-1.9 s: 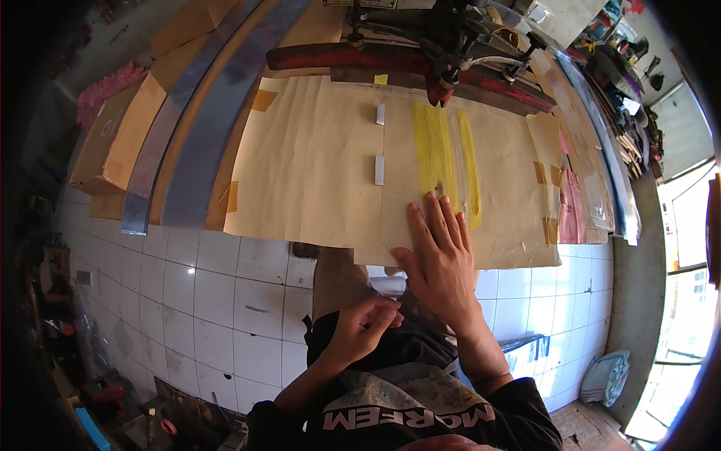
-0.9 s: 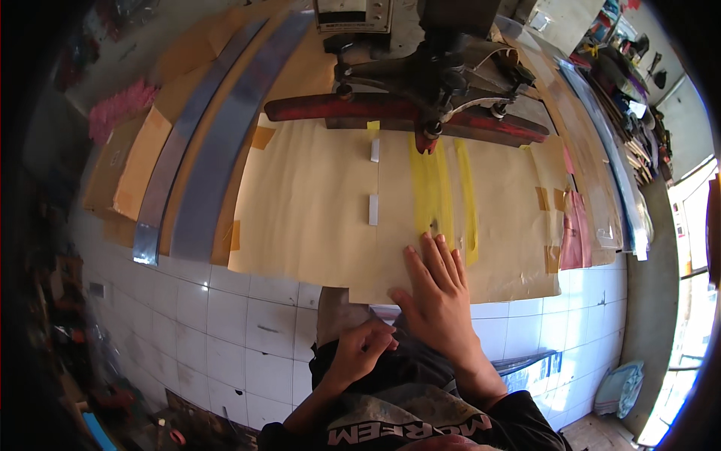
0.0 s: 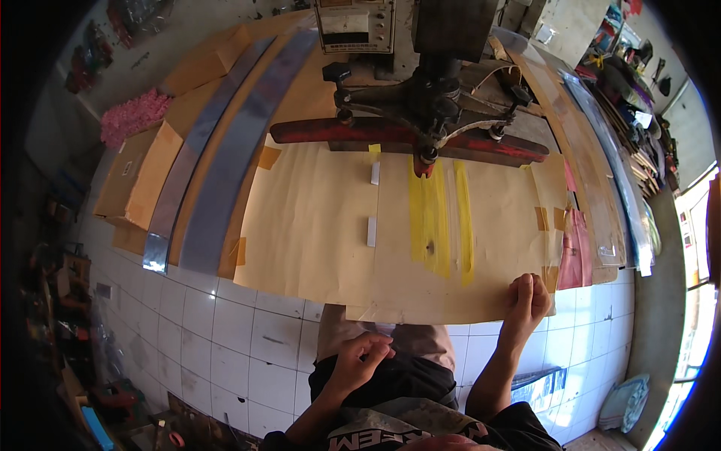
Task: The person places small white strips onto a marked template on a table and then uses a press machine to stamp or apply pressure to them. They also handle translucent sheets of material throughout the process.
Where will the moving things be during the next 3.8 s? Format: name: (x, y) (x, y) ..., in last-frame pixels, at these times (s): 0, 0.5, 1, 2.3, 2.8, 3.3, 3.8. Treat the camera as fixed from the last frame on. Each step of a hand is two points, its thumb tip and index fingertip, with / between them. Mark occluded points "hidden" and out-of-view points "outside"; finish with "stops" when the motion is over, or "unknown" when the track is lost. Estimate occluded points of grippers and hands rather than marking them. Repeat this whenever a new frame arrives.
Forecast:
left hand: (386, 346)/(389, 339) (385, 346)/(388, 340) (386, 346)/(389, 340) (408, 361)/(415, 363) (396, 350)/(407, 344) (393, 347)/(404, 345) (390, 345)/(402, 341)
right hand: (528, 269)/(517, 294) (527, 271)/(516, 295) (525, 270)/(514, 292) (409, 303)/(421, 260) (399, 276)/(413, 234) (399, 273)/(411, 231) unknown

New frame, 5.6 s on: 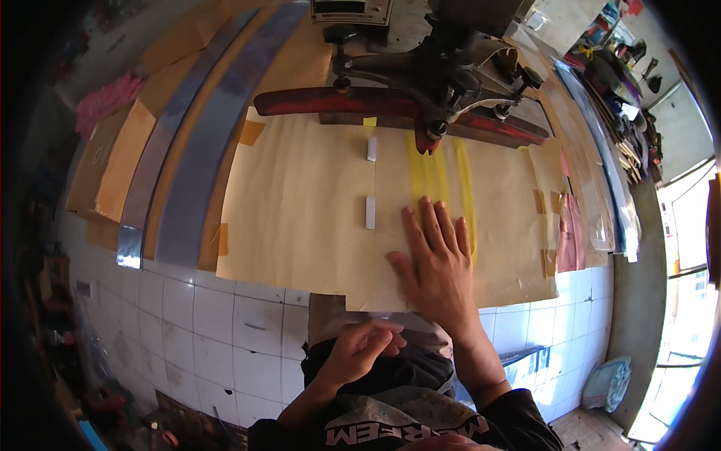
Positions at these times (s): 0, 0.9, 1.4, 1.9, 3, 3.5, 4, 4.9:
clear plastic strip: (394, 207) (395, 207) (395, 207) (393, 206) (392, 206) (385, 210) (382, 213) (368, 212)
left hand: (388, 331)/(399, 329) (387, 329)/(398, 329) (385, 327)/(398, 327) (385, 327)/(398, 327) (385, 327)/(394, 326) (389, 328)/(394, 326) (393, 330)/(395, 327) (351, 308)/(346, 296)

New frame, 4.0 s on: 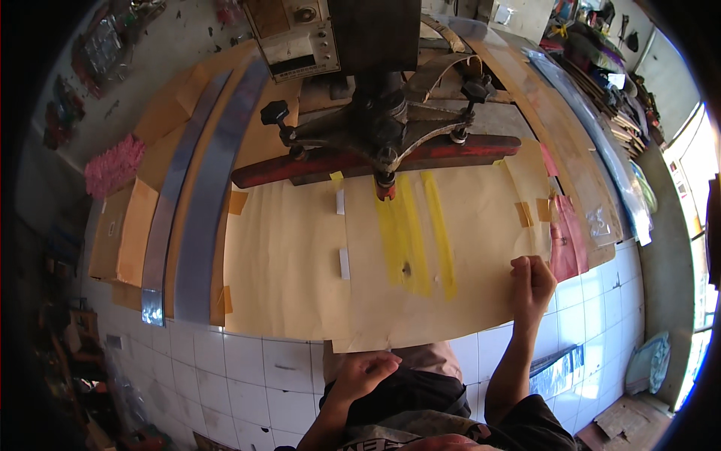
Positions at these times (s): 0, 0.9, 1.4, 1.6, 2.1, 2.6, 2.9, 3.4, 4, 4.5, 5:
clear plastic strip: (370, 255) (369, 249) (372, 245) (373, 245) (377, 246) (382, 246) stops
left hand: (393, 363)/(396, 360) (366, 342)/(360, 332) (371, 339)/(365, 328) (372, 339)/(367, 328) (372, 337)/(367, 326) (369, 340)/(363, 328) (369, 338)/(362, 327) stops
right hand: (524, 254)/(517, 263) (517, 254)/(513, 267) (515, 254)/(520, 279) stops

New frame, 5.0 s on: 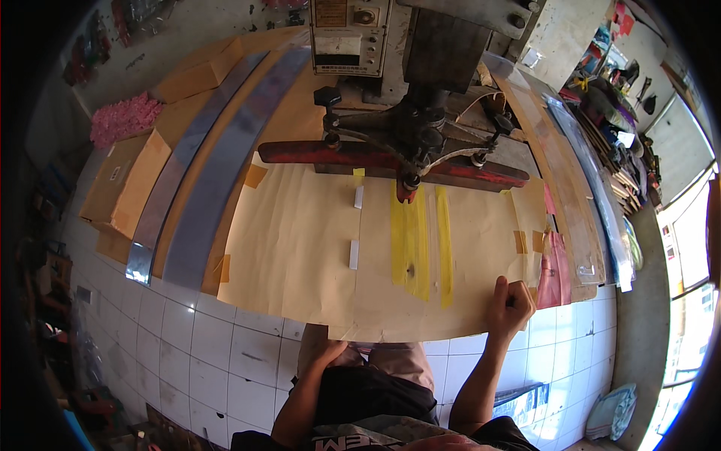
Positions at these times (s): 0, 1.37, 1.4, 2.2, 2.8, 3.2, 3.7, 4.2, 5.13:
clear plastic strip: (377, 250) (383, 246) (384, 246) (445, 236) (645, 193) (590, 168) (575, 220) (577, 213) (567, 192)
left hand: (349, 336)/(342, 322) (380, 363)/(379, 351) (383, 364)/(383, 353) (372, 388)/(374, 384) (389, 347)/(389, 339) (476, 419)/(490, 413) (566, 282)/(553, 252) (541, 360)/(551, 316) (333, 319)/(354, 318)

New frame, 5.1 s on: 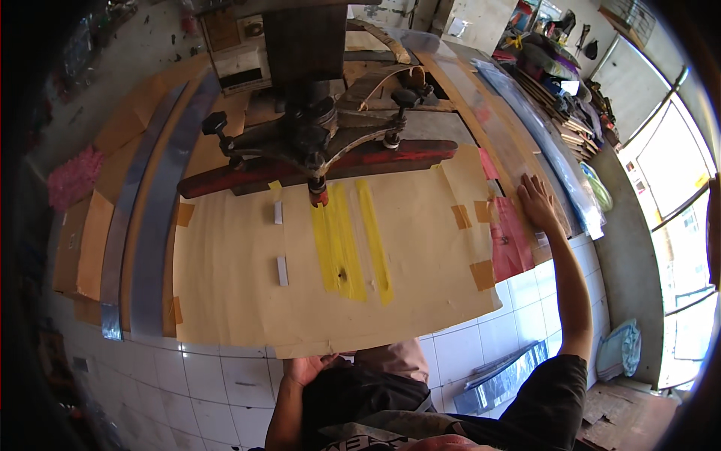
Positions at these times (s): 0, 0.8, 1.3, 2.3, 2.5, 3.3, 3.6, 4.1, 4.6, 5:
clear plastic strip: hidden (162, 193) (160, 207) (153, 216) (145, 225) (112, 152) (99, 137) (334, 103) (461, 172) (385, 243)
left hand: (300, 332)/(321, 325) (159, 244)/(145, 228) (169, 247)/(161, 254) (162, 244)/(158, 245) (117, 241)/(116, 227) (132, 216)/(115, 198) (136, 222)/(124, 172) (318, 434)/(327, 425) (347, 406)/(355, 396) (358, 428)/(373, 424)
right hand: (521, 186)/(526, 173) (360, 359)/(341, 340) (300, 364)/(289, 354) (160, 285)/(153, 286) (155, 283)/(155, 281) unknown

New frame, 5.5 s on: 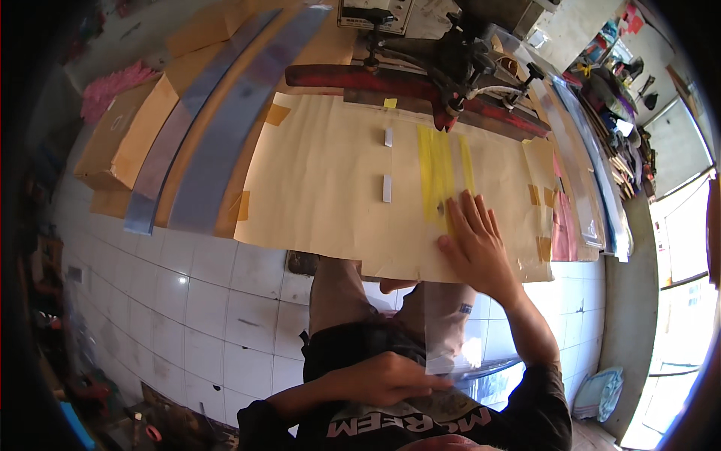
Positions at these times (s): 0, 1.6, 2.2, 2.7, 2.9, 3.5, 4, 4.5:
clear plastic strip: (448, 239) (412, 234) (409, 233) (400, 232) (405, 231) (398, 234) (398, 234) (402, 227)
left hand: (420, 393)/(449, 379) (411, 378)/(429, 356) (405, 375)/(422, 352) (399, 371)/(413, 355) (408, 368)/(420, 353) (402, 367)/(416, 353) (404, 366)/(417, 352) (405, 345)/(415, 323)

